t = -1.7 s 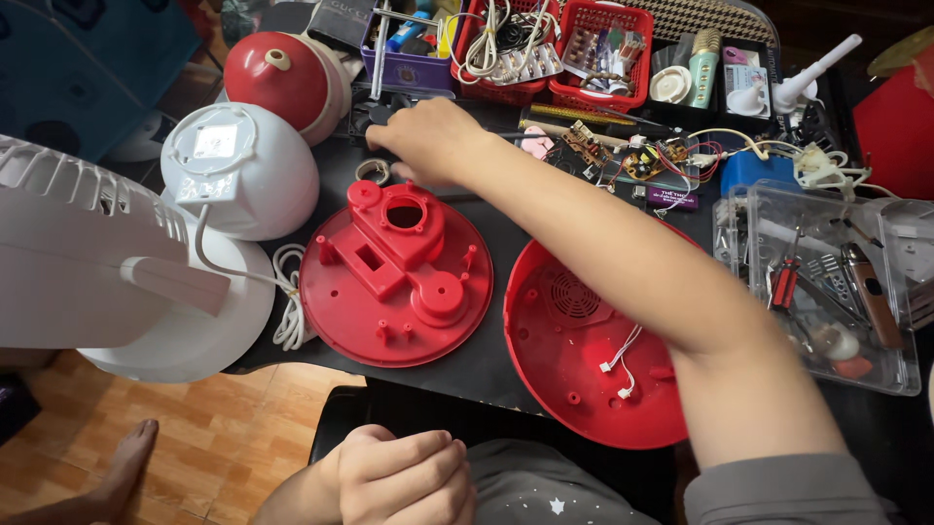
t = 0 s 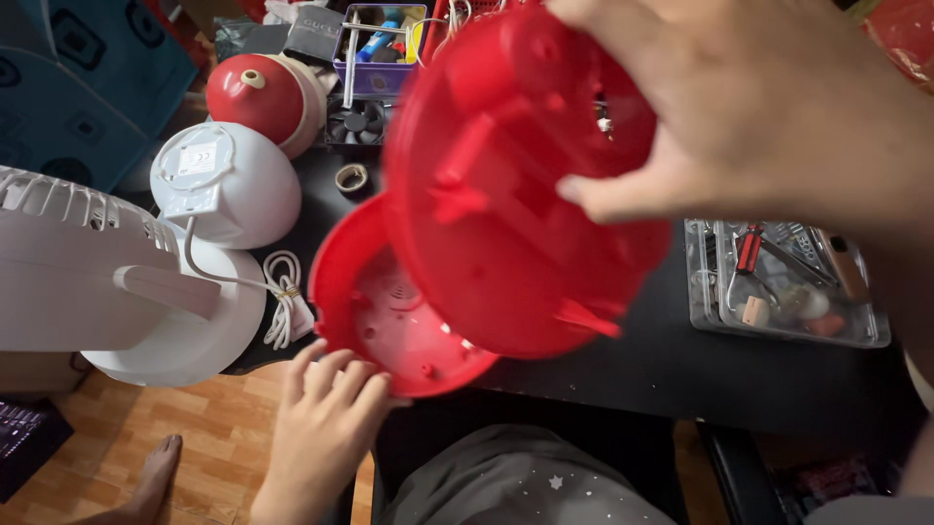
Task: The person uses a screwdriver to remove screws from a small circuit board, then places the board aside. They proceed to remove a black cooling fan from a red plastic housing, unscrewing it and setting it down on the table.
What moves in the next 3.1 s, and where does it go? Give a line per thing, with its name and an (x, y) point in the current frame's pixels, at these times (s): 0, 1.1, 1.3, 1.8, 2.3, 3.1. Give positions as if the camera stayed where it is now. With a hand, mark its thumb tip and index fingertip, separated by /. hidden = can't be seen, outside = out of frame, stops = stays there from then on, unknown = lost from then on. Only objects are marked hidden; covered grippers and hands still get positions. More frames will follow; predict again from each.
red round plastic plate with molded posts: (525, 190) (587, 328) stops
red bowl-shaped housing with white wires: (394, 303) (364, 266) stops
left hand: (400, 383)/(383, 385) (391, 389)/(403, 360) (507, 422)/(521, 401) (540, 330)/(547, 297) (540, 316)/(541, 274) (535, 306)/(545, 283)
right hand: (589, 205)/(589, 43) (583, 313)/(527, 253) (582, 308)/(526, 253) (595, 215)/(595, 162) (579, 147)/(578, 116) (546, 147)/(560, 127)

